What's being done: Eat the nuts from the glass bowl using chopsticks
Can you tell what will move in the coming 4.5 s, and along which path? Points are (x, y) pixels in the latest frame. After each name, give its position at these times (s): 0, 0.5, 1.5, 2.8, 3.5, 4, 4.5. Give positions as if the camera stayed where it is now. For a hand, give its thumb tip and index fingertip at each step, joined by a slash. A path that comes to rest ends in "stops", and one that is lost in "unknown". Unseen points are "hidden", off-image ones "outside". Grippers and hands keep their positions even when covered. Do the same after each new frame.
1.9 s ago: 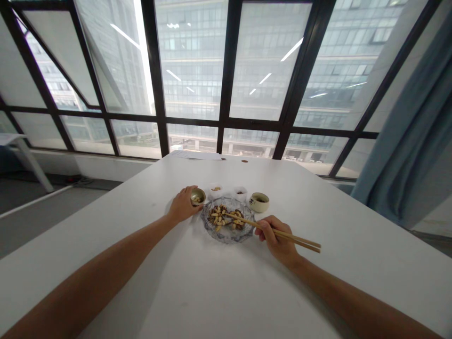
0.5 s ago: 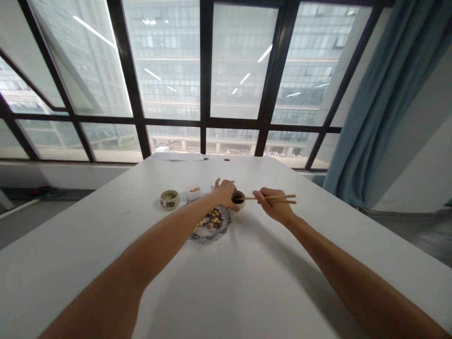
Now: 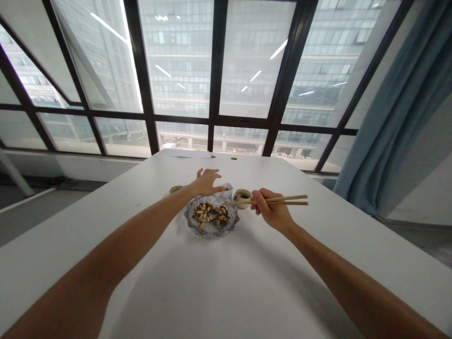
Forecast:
wooden chopsticks: (271, 201) (250, 211) (251, 212) (275, 198) (252, 205) (253, 210) (250, 204)
left hand: (224, 189)/(222, 179) (183, 190)/(179, 185) stops
right hand: (253, 191)/(252, 205) (238, 204)/(240, 215) (238, 206)/(242, 218) (261, 188)/(262, 200) (236, 199)/(242, 209) (235, 208)/(245, 220) (242, 194)/(243, 205)

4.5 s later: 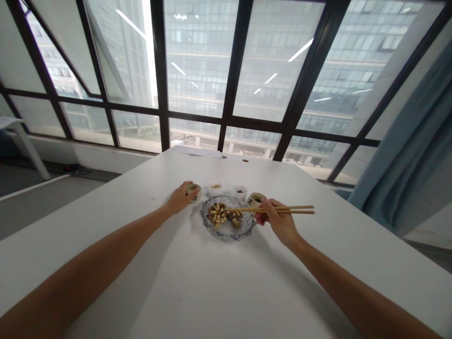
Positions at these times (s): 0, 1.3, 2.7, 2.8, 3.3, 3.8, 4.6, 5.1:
wooden chopsticks: (270, 209) (269, 216) (269, 216) (269, 216) (269, 217) (270, 217) (295, 204) (278, 191)
left hand: (198, 189)/(193, 184) (201, 201)/(198, 184) (201, 197)/(194, 183) (201, 197)/(194, 183) (202, 198)/(195, 183) (203, 201)/(201, 184) (242, 197)/(243, 180) (241, 198)/(243, 178)
right hand: (263, 198)/(261, 210) (266, 205)/(264, 214) (266, 206)/(264, 215) (267, 205)/(264, 214) (267, 206)/(264, 214) (267, 205)/(266, 214) (294, 191)/(285, 200) (267, 180)/(266, 191)

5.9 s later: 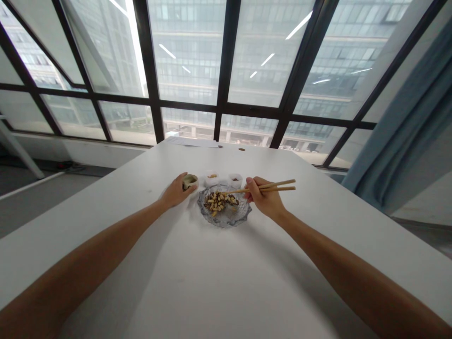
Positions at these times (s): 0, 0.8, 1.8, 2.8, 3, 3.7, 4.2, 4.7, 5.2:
wooden chopsticks: (260, 188) (250, 190) (263, 189) (251, 189) (246, 195) (253, 193) (278, 210) (267, 231) (268, 218)
right hand: (247, 178)/(247, 192) (236, 182)/(241, 197) (254, 176)/(251, 190) (236, 182)/(240, 196) (232, 189)/(240, 203) (236, 187)/(244, 197) (268, 196)/(265, 204) (255, 222)/(251, 226) (258, 205)/(254, 214)

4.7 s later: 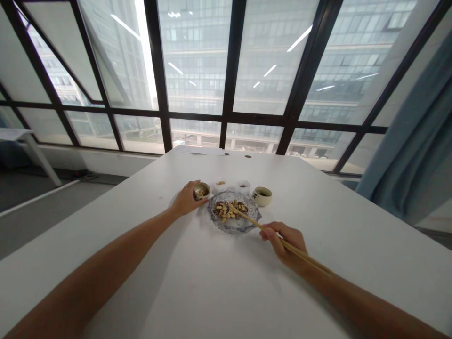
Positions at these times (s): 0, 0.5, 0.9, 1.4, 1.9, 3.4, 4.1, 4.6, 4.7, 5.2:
wooden chopsticks: (278, 238) (279, 225) (230, 193) (255, 202) (254, 198) (268, 195) (274, 195) (275, 215) (278, 208) (293, 192)
left hand: (207, 199)/(201, 182) (207, 199)/(202, 182) (208, 199)/(203, 182) (207, 198)/(202, 182) (207, 198)/(201, 182) (208, 198)/(202, 182) (208, 198)/(203, 183) (207, 197)/(201, 182) (205, 195)/(198, 183) (243, 189)/(238, 173)
right hand: (266, 229)/(262, 234) (268, 211)/(264, 221) (217, 188)/(221, 195) (239, 196)/(246, 211) (241, 189)/(243, 201) (257, 185)/(257, 199) (269, 181)/(267, 194) (264, 205)/(260, 213) (270, 195)/(264, 205) (293, 178)/(283, 188)

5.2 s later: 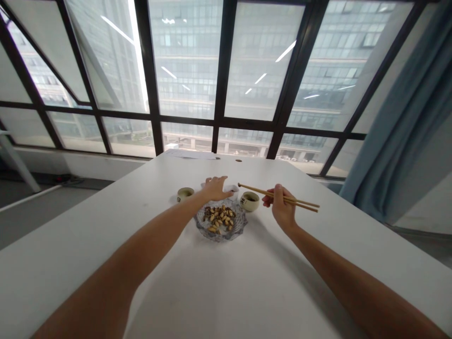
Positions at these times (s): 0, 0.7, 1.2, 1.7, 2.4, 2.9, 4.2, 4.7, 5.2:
wooden chopsticks: (278, 197) (267, 199) (250, 208) (253, 207) (248, 213) (243, 215) (284, 183) (294, 181) (284, 187)
left hand: (232, 194)/(227, 177) (234, 197)/(236, 177) (214, 188)/(212, 181) (193, 199)/(185, 187) (194, 199)/(186, 186) (194, 199)/(187, 186) (214, 192)/(208, 179) (252, 209)/(252, 186) (251, 209)/(253, 185)
right hand: (277, 183)/(269, 193) (258, 188)/(254, 197) (235, 202)/(240, 217) (240, 199)/(243, 212) (235, 205)/(238, 217) (230, 210)/(233, 219) (270, 173)/(269, 186) (277, 172)/(281, 186) (266, 183)/(275, 194)

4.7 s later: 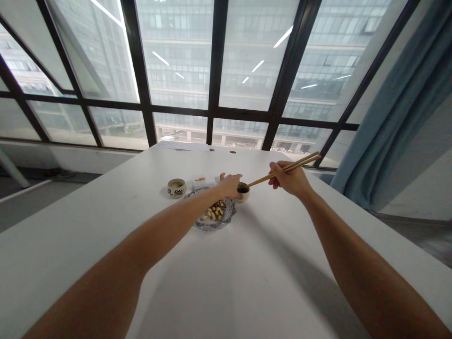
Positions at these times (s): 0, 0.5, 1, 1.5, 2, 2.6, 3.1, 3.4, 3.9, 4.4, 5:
wooden chopsticks: (282, 170) (273, 177) (273, 172) (247, 189) (249, 187) (244, 193) (251, 185) (251, 188) (254, 185) (256, 184) (233, 174)
left hand: (243, 199)/(244, 177) (242, 199)/(244, 175) (219, 178)/(220, 169) (181, 182)/(177, 176) (182, 183)/(178, 179) (182, 183)/(178, 179) (188, 192)/(180, 179) (186, 195)/(180, 179) (186, 190)/(177, 181) (204, 182)/(201, 168) (202, 187)/(203, 167)
right hand: (266, 161)/(270, 175) (255, 173)/(264, 183) (256, 161)/(256, 181) (231, 181)/(234, 194) (234, 179)/(236, 192) (230, 186)/(233, 197) (246, 172)/(244, 185) (240, 176)/(239, 189) (244, 173)/(242, 185) (245, 173)/(243, 186) (224, 165)/(224, 176)

